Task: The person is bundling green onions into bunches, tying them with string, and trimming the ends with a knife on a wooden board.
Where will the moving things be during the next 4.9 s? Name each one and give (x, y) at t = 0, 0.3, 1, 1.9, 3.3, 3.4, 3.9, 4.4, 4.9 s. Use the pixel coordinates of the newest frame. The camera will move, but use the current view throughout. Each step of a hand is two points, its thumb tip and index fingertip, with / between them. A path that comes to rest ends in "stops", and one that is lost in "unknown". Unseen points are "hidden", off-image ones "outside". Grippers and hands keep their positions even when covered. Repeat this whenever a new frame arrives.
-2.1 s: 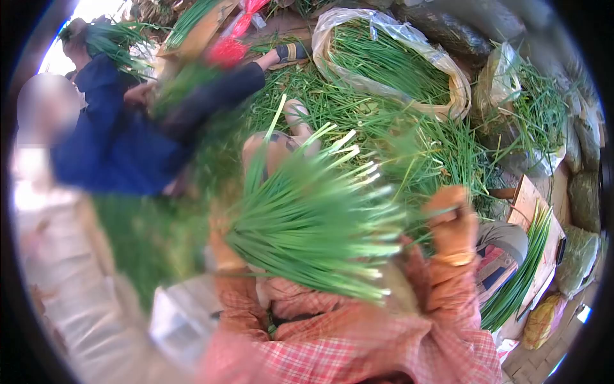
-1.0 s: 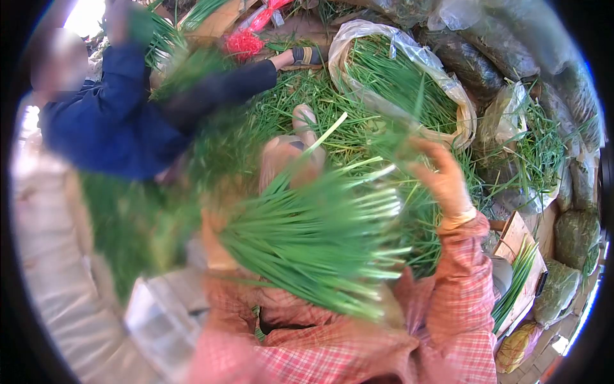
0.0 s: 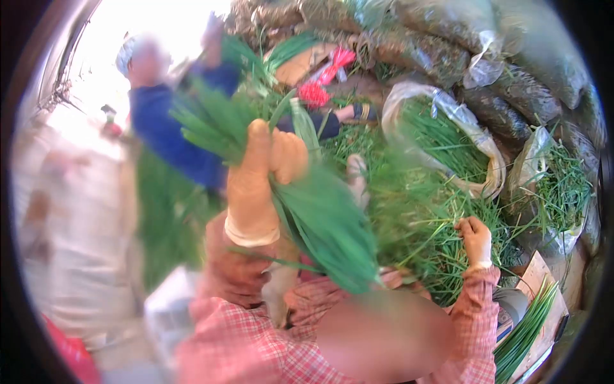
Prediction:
bunch of green onions: (293, 192) (417, 155) (342, 200) (300, 183) (465, 237) (447, 231) (358, 234) (337, 239) (334, 234)
left hand: (253, 123)/(266, 172) (322, 16)/(343, 106) (271, 109)/(294, 167) (223, 109)/(232, 140) (364, 284)/(393, 236) (381, 266)/(396, 223) (326, 290)/(338, 275) (302, 292)/(319, 282) (298, 286)/(316, 281)
right hand: (459, 222)/(457, 226) (464, 228)/(467, 218) (372, 228)/(390, 195) (482, 211)/(477, 219) (462, 246)/(443, 220) (437, 244)/(420, 220) (347, 281)/(344, 259) (402, 238)/(400, 231) (377, 241)/(385, 226)

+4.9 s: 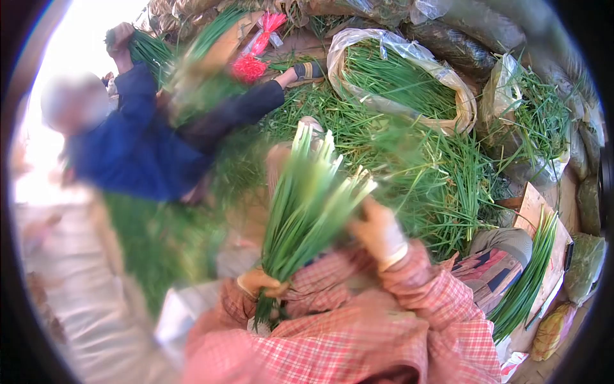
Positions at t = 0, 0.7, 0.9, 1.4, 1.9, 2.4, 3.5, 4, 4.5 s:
bunch of green onions: (299, 216) (311, 228) (319, 238) (323, 247) (326, 247) (320, 247) (325, 258) (333, 257) (332, 256)
left hand: (278, 286)/(297, 273) (274, 283)/(286, 261) (274, 285)/(281, 258) (273, 279)/(276, 258) (280, 282)/(282, 259) (278, 282)/(284, 264) (274, 287)/(280, 266) (285, 289)/(286, 264) (285, 286)/(287, 264)
right hand: (349, 215)/(354, 195) (379, 214)/(377, 205) (439, 178)/(439, 180) (359, 187)/(351, 178) (430, 150)/(427, 149) (347, 203)/(349, 198) (341, 211)/(339, 208) (437, 183)/(440, 176) (372, 233)/(373, 232)

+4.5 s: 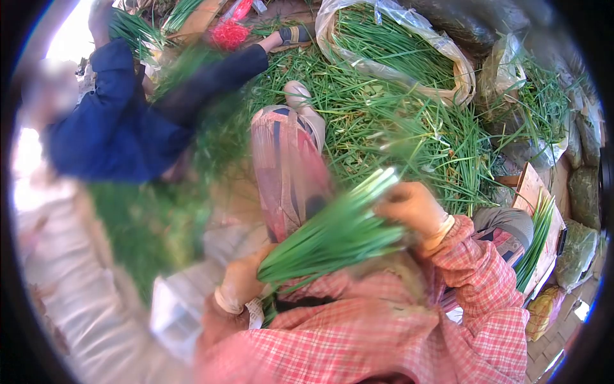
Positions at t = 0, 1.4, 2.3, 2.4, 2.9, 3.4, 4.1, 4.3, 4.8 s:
bunch of green onions: (328, 235) (323, 220) (518, 179) (515, 191) (552, 282) (511, 264) (498, 256) (491, 256) (483, 254)
left hand: (277, 272)/(277, 246) (272, 268)/(268, 244) (451, 223)/(475, 184) (456, 242)/(481, 203) (522, 241)/(520, 160) (495, 264)/(509, 256) (517, 218)/(532, 160) (507, 197)/(508, 176) (482, 177)/(470, 148)
right hand: (376, 210)/(376, 208) (507, 151)/(504, 155) (526, 192)/(493, 148) (524, 201)/(495, 159) (533, 331)/(519, 294) (491, 322)/(468, 277) (499, 283)/(477, 253) (495, 285)/(472, 253) (493, 283)/(468, 248)

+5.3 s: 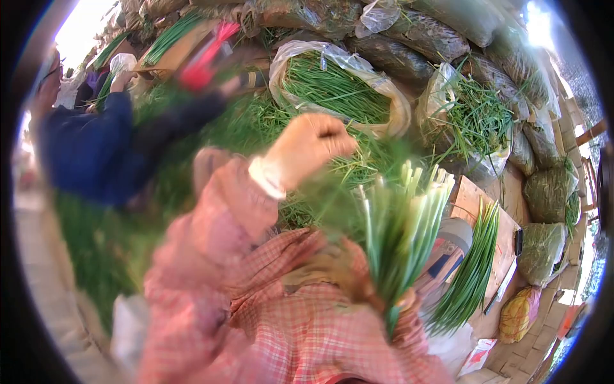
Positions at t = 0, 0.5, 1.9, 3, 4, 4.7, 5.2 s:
bunch of green onions: (398, 250) (401, 248) (379, 237) (367, 234) (368, 230) (366, 233) (360, 235)
left hand: (356, 147)/(342, 152) (399, 183)/(393, 175) (355, 187)/(374, 173) (348, 195)/(379, 165) (352, 206)/(387, 175) (350, 199)/(377, 171) (358, 191)/(374, 173)
right hand: (412, 274)/(381, 247) (417, 279)/(385, 251) (400, 225)/(387, 212) (385, 232)/(392, 209) (391, 223)/(392, 221) (395, 216)/(409, 202) (365, 185)/(371, 175)

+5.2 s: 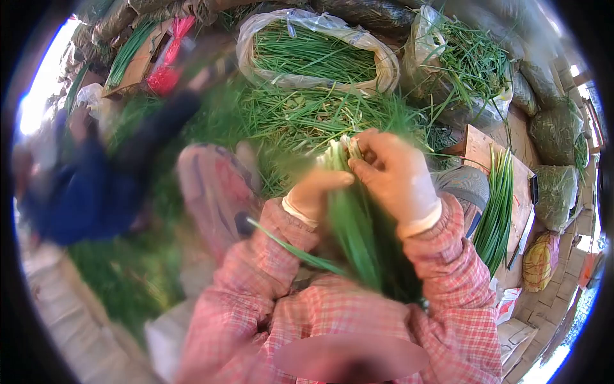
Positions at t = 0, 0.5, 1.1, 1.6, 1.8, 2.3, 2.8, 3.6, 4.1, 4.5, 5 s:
bunch of green onions: (363, 226) (372, 236) (370, 230) (368, 228) (365, 223) (364, 223) (368, 225) (368, 230) (349, 230) (357, 209) (362, 210)
left hand: (350, 176)/(368, 145) (347, 163)/(359, 160) (348, 165)/(354, 153) (351, 180)/(367, 138) (353, 174)/(364, 138) (356, 173)/(370, 135) (361, 183)/(375, 144) (360, 175)/(373, 142) (346, 191)/(353, 178) (331, 156)/(339, 157) (283, 119)/(300, 124)
right hand: (359, 164)/(363, 149) (309, 168)/(312, 165) (405, 250)/(404, 247) (369, 75)/(366, 80) (347, 70)/(345, 74) (395, 48)/(389, 52) (424, 60)/(421, 55) (393, 86)/(399, 83) (325, 171)/(315, 148) (352, 236)/(342, 218) (434, 176)/(432, 156)

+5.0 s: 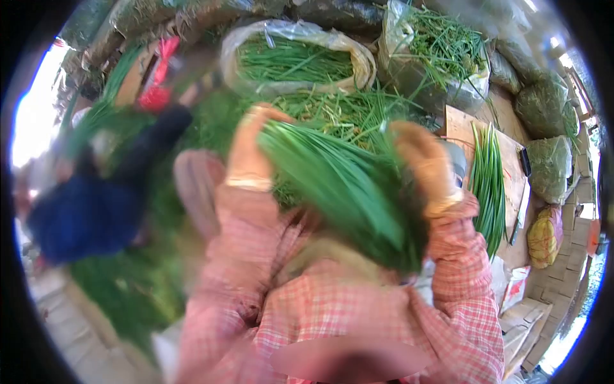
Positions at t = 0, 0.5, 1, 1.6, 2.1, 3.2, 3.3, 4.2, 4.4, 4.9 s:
bunch of green onions: (341, 187) (246, 130) (376, 90) (338, 82) (429, 82) (483, 167) (488, 169) hidden hidden hidden
left hand: (260, 114)/(275, 116) (190, 58)/(185, 51) (373, 268)/(372, 265) (346, 233)/(349, 203) (393, 255)/(415, 235) (362, 133)/(357, 118) (354, 143)/(350, 130) (239, 78)/(234, 81) (242, 84)/(243, 88) (232, 96)/(231, 96)
right hand: (406, 148)/(402, 131) (327, 200)/(309, 190) (371, 196)/(339, 165) (337, 183)/(354, 139) (416, 246)/(395, 242) (485, 154)/(506, 147) (493, 158)/(513, 151) (267, 82)/(265, 63) (270, 101)/(267, 78) (270, 88)/(269, 74)

